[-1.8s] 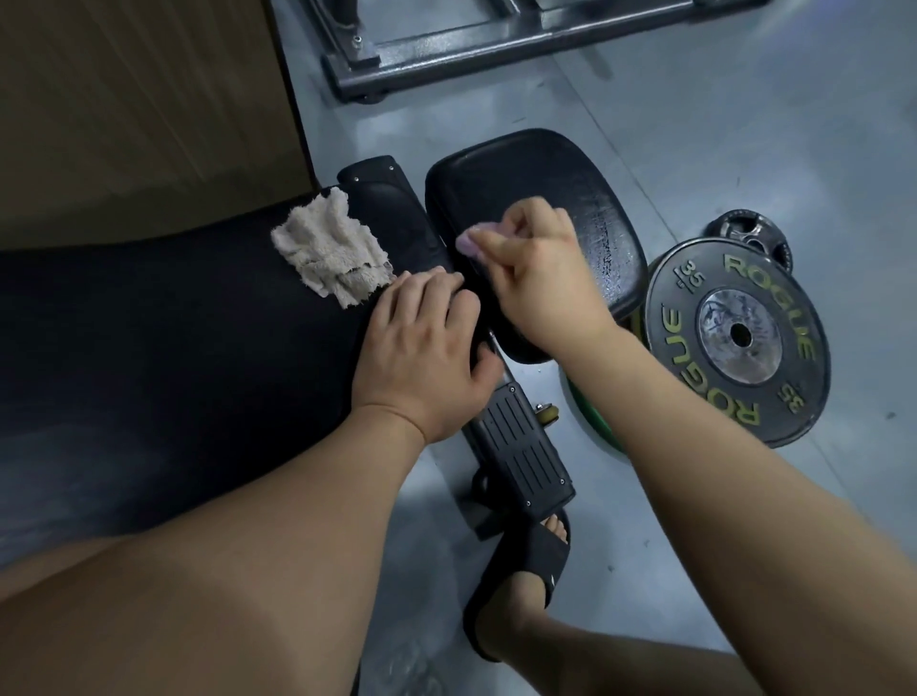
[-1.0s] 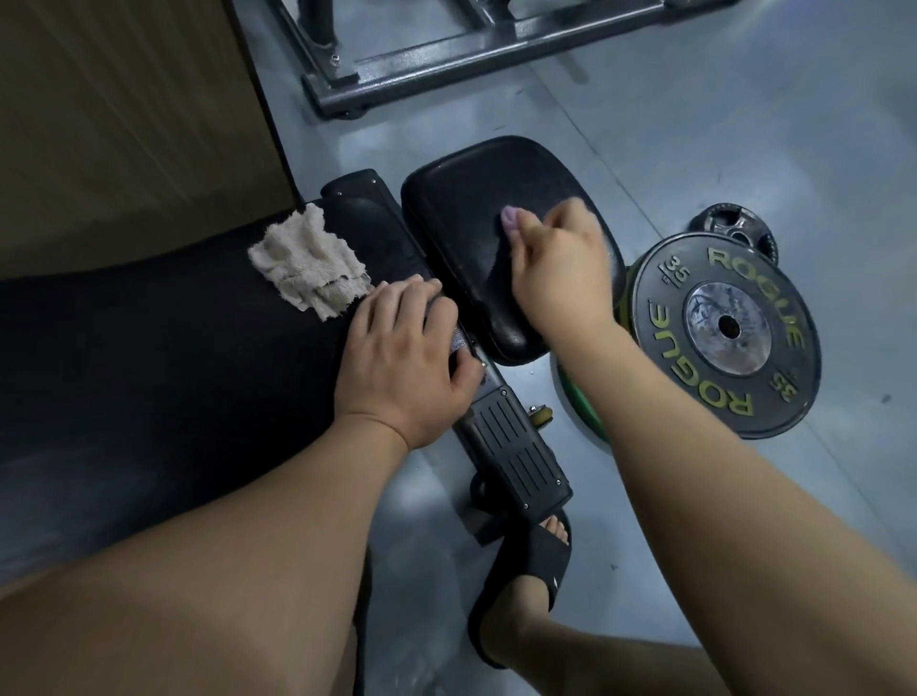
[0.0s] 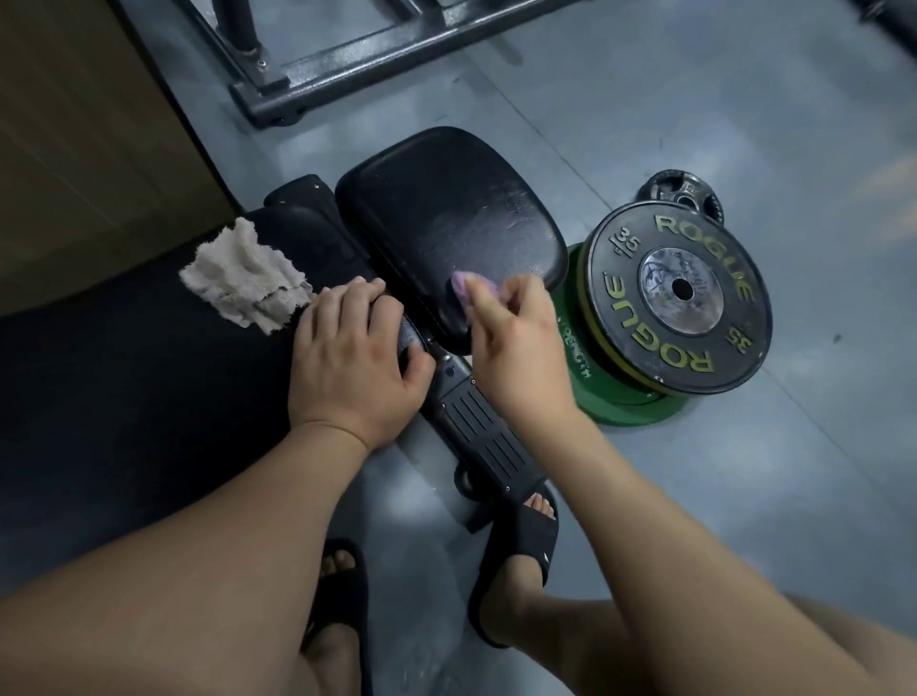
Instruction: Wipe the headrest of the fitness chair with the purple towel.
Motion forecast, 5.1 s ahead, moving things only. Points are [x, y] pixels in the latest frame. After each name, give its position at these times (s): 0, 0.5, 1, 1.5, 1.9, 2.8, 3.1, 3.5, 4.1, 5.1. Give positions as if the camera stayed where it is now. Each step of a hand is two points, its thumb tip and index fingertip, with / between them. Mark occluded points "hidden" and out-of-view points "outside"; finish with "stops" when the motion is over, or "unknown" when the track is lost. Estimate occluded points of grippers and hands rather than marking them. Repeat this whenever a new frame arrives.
purple towel: [466, 286] [457, 323] [556, 292] [517, 333] [465, 366] [433, 349] [450, 340] [478, 386] [527, 255] [561, 217]
right hand: [469, 300]/[462, 276] [463, 343]/[454, 315] [547, 306]/[571, 280] [508, 345]/[498, 338] [459, 369]/[445, 375] [438, 373]/[434, 349] [453, 367]/[456, 340] [479, 405]/[464, 384] [535, 255]/[526, 253] [568, 215]/[550, 215]

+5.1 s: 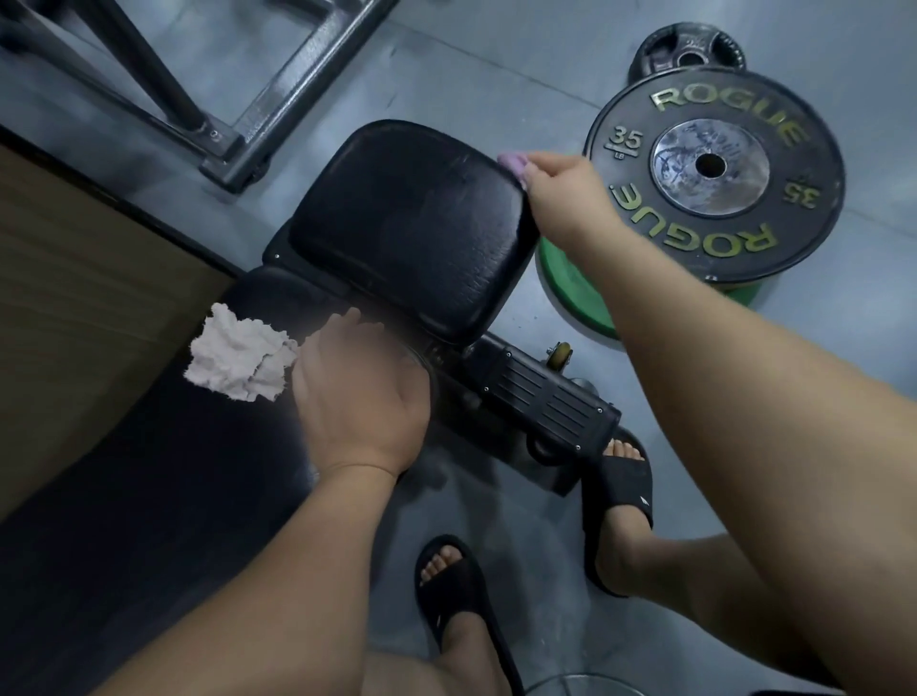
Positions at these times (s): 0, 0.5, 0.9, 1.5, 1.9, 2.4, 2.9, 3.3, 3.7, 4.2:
purple towel: [513, 166] [544, 229] [544, 235] [475, 149] [458, 133] [433, 128] [442, 125] [388, 133] [351, 140] [426, 158]
right hand: [518, 162]/[503, 168] [536, 249]/[536, 221] [538, 255]/[529, 226] [474, 143]/[467, 163] [440, 125]/[471, 153] [426, 118]/[445, 148] [429, 129]/[439, 161] [372, 135]/[394, 129] [353, 139]/[352, 133] [418, 148]/[438, 158]

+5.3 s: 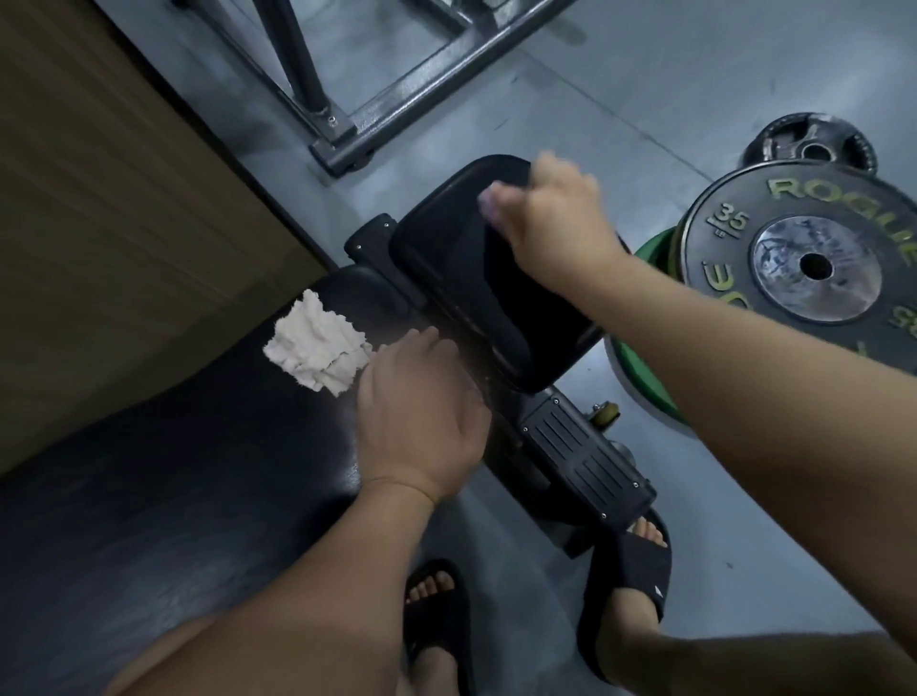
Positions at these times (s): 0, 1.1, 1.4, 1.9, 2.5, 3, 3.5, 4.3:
purple towel: [490, 202] [430, 219] [402, 234] [389, 263] [501, 356] [377, 248] [433, 188] hidden
left hand: [466, 392]/[442, 349] [466, 393]/[442, 350] [465, 394]/[441, 350] [465, 395]/[440, 349] [463, 394]/[439, 365] stops
right hand: [496, 194]/[507, 204] [426, 215]/[448, 225] [415, 246]/[421, 255] [402, 254]/[411, 268] [507, 383]/[488, 373] [378, 239]/[376, 248] [410, 203]/[443, 186] [547, 164]/[544, 181]

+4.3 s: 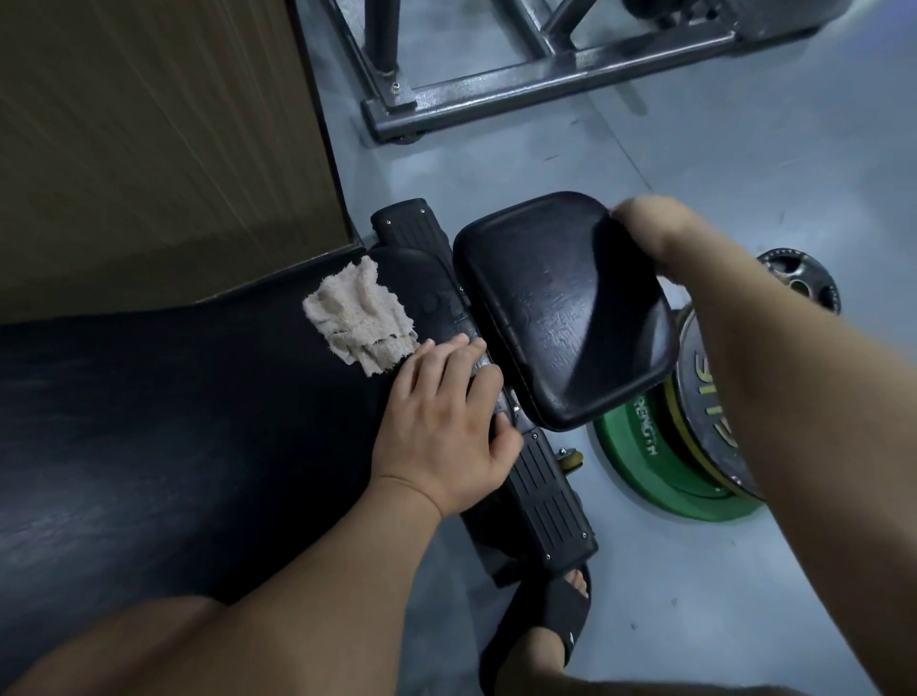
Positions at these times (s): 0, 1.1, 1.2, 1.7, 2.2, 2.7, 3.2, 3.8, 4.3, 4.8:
purple towel: hidden [530, 340] [536, 352] [416, 296] [420, 300] [352, 293] [257, 338] [217, 307] [412, 328] [447, 399]
frayed off-white rag: [361, 316] [361, 316] [318, 303] [348, 253] [325, 237] [212, 185] [146, 148] [166, 173] [268, 206] [347, 256]
left hand: [494, 415]/[483, 379] [469, 386]/[475, 383] [423, 354]/[433, 321] [278, 253]/[292, 248] [277, 226]/[274, 260] [152, 199]/[163, 205] [68, 180]/[92, 168] [86, 158]/[149, 207] [217, 239]/[240, 232] [329, 278]/[332, 298]
right hand: [624, 221]/[614, 234] [554, 353]/[538, 347] [565, 355]/[544, 354] [441, 306]/[434, 295] [450, 316]/[435, 304] [378, 313]/[360, 303] [305, 351]/[268, 324] [227, 321]/[225, 314] [441, 357]/[429, 325] [476, 429]/[462, 403]

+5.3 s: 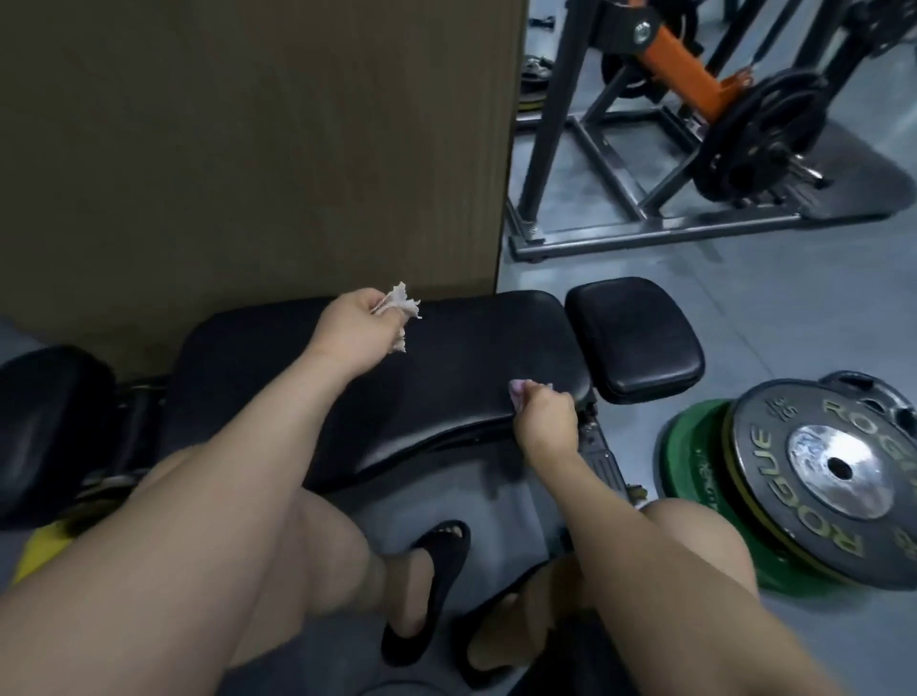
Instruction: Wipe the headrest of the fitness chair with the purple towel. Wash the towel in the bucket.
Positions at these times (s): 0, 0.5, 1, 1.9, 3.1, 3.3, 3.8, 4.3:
purple towel: [517, 392] [120, 465] outside outside outside outside outside hidden
frayed off-white rag: [400, 307] outside outside outside hidden hidden hidden outside
left hand: [403, 306]/[403, 324] outside outside outside outside outside outside outside
right hand: [529, 395]/[520, 397] [127, 437]/[123, 466] outside outside outside outside outside outside

